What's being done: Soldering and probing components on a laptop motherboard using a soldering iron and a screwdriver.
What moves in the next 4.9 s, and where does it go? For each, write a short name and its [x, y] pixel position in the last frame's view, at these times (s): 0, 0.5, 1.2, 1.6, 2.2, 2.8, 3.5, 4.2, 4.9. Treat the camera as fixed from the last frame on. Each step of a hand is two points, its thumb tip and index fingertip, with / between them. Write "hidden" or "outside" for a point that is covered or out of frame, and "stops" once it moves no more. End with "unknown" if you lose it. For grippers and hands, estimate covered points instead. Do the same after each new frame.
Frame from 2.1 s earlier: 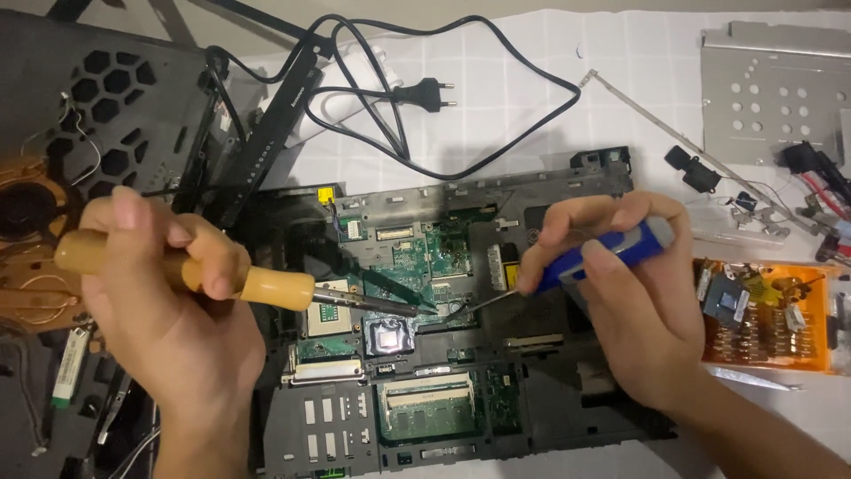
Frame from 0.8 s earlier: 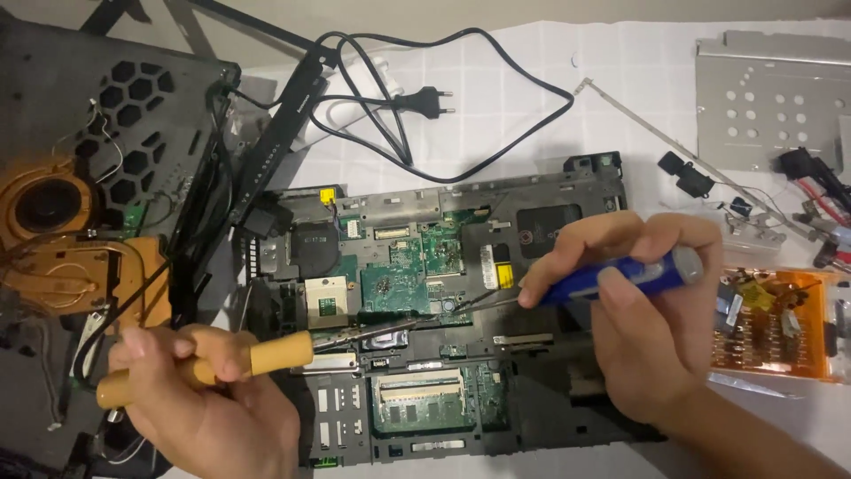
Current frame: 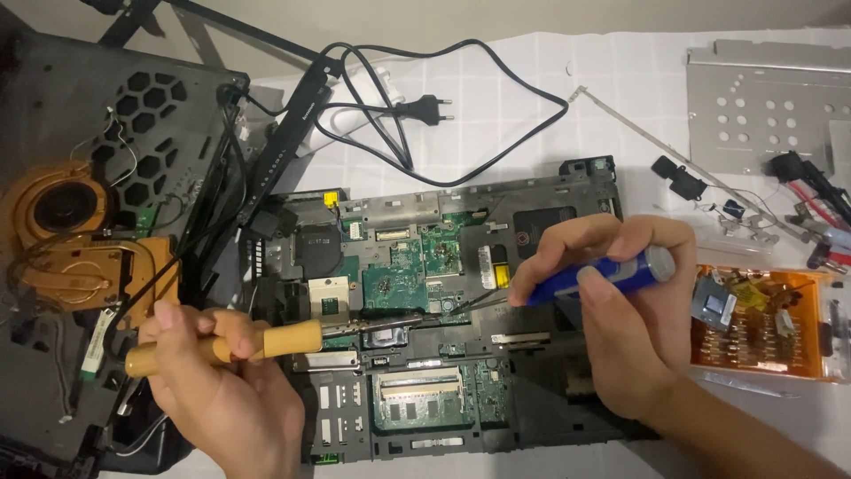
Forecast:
wooden-handled soldering iron: [290, 339] [292, 336] [286, 340] [287, 340] [291, 336] [294, 333] [283, 340] [278, 341] [262, 253]
blue-handled screwdriver: [558, 285] [554, 288] [547, 291] [548, 291] [550, 290] [552, 288] [570, 274] [566, 263] [605, 228]
left hand: [164, 313]/[200, 335] [164, 307]/[199, 333] [157, 312]/[194, 335] [158, 311]/[195, 332] [161, 308]/[198, 335] [172, 300]/[199, 327] [155, 312]/[196, 331] [148, 322]/[187, 320] [148, 220]/[138, 213]
right hand: [588, 278]/[615, 255] [582, 280]/[614, 259] [577, 284]/[604, 268] [577, 283]/[606, 267] [577, 284]/[609, 267] [584, 279]/[611, 260] [621, 254]/[643, 233] [618, 228]/[630, 218] [668, 191]/[685, 186]

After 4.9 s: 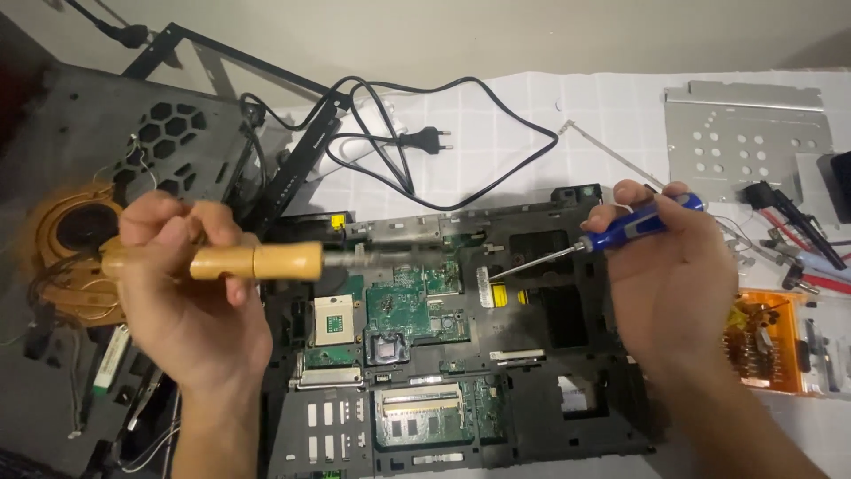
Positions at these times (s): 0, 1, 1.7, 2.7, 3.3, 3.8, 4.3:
wooden-handled soldering iron: [285, 261] [307, 267] stops
left hand: [184, 228]/[176, 221] [217, 227]/[203, 227] stops

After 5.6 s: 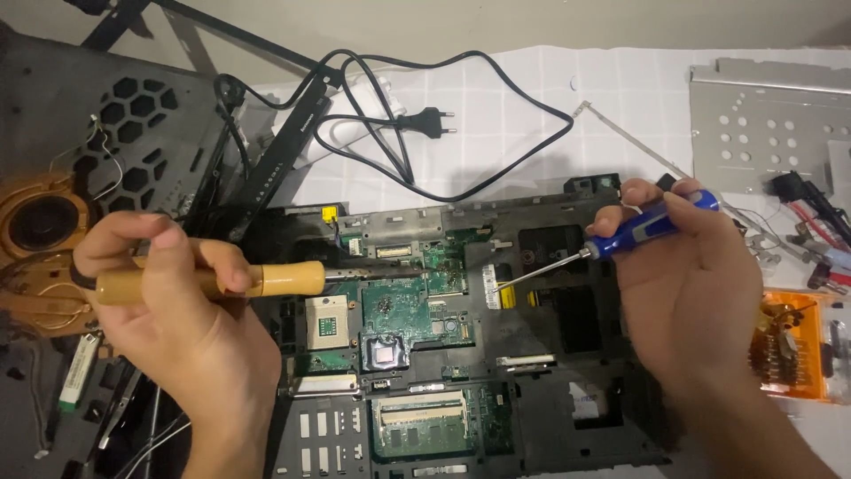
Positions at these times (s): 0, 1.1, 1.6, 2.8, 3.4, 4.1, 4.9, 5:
wooden-handled soldering iron: [289, 279] [289, 280] [288, 280] [298, 279] [297, 280] [294, 281] [294, 263] [295, 265]
left hand: [175, 231]/[158, 234] [171, 236]/[155, 240] [174, 236]/[155, 237] [179, 236]/[162, 239] [178, 234]/[162, 238] [179, 238]/[161, 240] [210, 230]/[202, 223] [215, 225]/[205, 248]
right hand: [667, 208]/[683, 207] [667, 209]/[681, 207] [665, 208]/[678, 208] [665, 205]/[679, 205] [665, 206]/[680, 205] [662, 207]/[678, 205] [663, 196]/[656, 208] [664, 195]/[658, 206]

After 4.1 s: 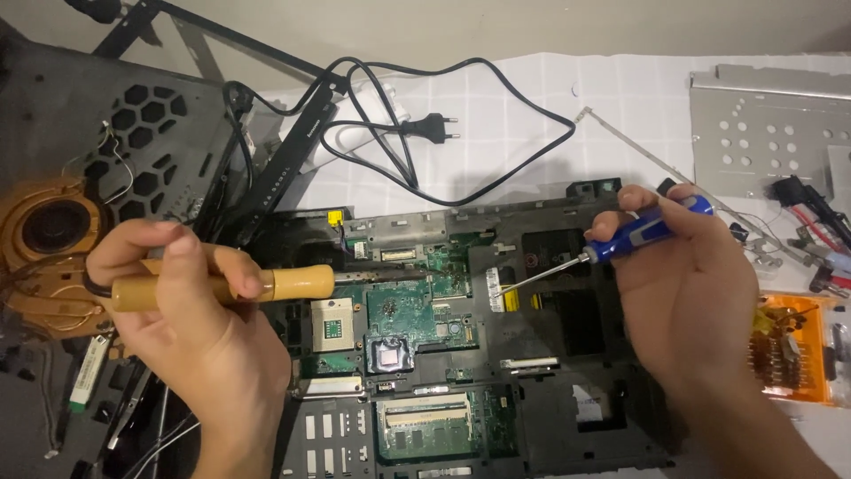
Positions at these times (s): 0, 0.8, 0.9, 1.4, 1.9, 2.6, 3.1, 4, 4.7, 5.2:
wooden-handled soldering iron: [299, 283] [300, 265] [300, 267] [300, 278] [300, 308] [284, 299] [294, 304] [283, 313] stops
blue-handled screwdriver: [602, 250] [591, 244] [592, 242] [587, 241] [583, 243] [586, 266] [604, 258] [599, 259] stops
left hand: [188, 241]/[171, 243] [219, 232]/[211, 226] [223, 228]/[213, 251] [231, 232]/[200, 256] [236, 347]/[191, 324] [158, 278]/[187, 316] [178, 278]/[201, 313] [157, 285]/[179, 323] [155, 292]/[182, 322] [145, 292]/[173, 317]
right hand: [662, 210]/[677, 207] [662, 199]/[656, 211] [664, 198]/[658, 209] [658, 198]/[649, 212] [657, 201]/[648, 209] [648, 234]/[666, 220] [674, 228]/[699, 219] [658, 221]/[685, 214] [646, 216]/[674, 204] [658, 217]/[680, 207]

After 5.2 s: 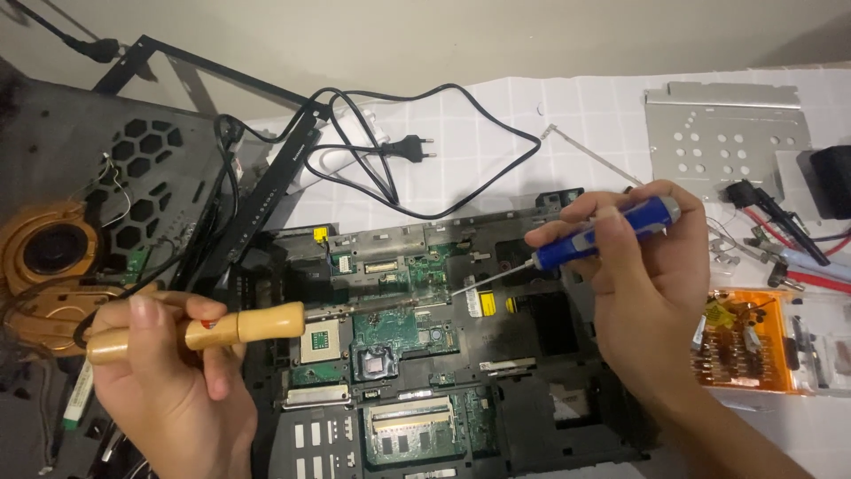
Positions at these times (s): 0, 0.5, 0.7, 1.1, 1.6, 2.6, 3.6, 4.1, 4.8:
wooden-handled soldering iron: [269, 323] [279, 319] [279, 319] [282, 319] [272, 319] [285, 291] [703, 113] [681, 115] [690, 114]
blue-handled screwdriver: [557, 254] [569, 256] [572, 255] [571, 256] [576, 260] [657, 260] [748, 347] [712, 345] [739, 323]
left hand: [141, 300]/[167, 324] [159, 292]/[184, 328] [158, 295]/[184, 329] [161, 296]/[185, 326] [149, 299]/[175, 329] [174, 327]/[169, 320] [621, 95]/[623, 110] [626, 128]/[622, 111] [643, 125]/[632, 95]
right hand: [608, 215]/[626, 205] [624, 219]/[644, 203] [628, 217]/[647, 202] [628, 219]/[649, 205] [628, 218]/[652, 203] [707, 182]/[706, 190] [637, 249]/[646, 322] [610, 243]/[621, 310] [650, 190]/[624, 250]

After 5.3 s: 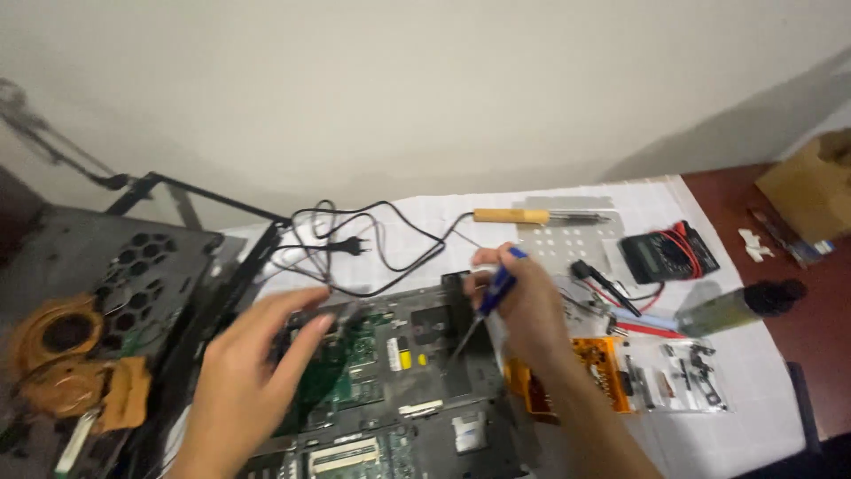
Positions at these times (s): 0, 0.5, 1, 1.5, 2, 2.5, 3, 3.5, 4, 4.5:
blue-handled screwdriver: [488, 303] [489, 309] [474, 324] stops
spray bottle with black cap: [729, 310] [729, 310] [735, 318] [547, 395] [496, 330] [485, 322] [430, 310] [397, 307] [341, 301] [305, 324]
left hand: [322, 325]/[326, 294] [252, 357]/[251, 335] [239, 359]/[230, 340] [226, 431]/[226, 412] [220, 446]/[229, 421] [208, 449]/[210, 425] [207, 452]/[210, 425] [206, 453]/[214, 425] [207, 453]/[216, 426] [181, 466]/[185, 435]
right hand: [501, 254]/[490, 263] [494, 277]/[512, 269] [725, 298]/[747, 290] [536, 398]/[520, 352] [456, 313]/[498, 362] [441, 319]/[468, 326] [385, 305]/[430, 331] [356, 307]/[405, 334] [299, 307]/[343, 308] [262, 336]/[315, 332]

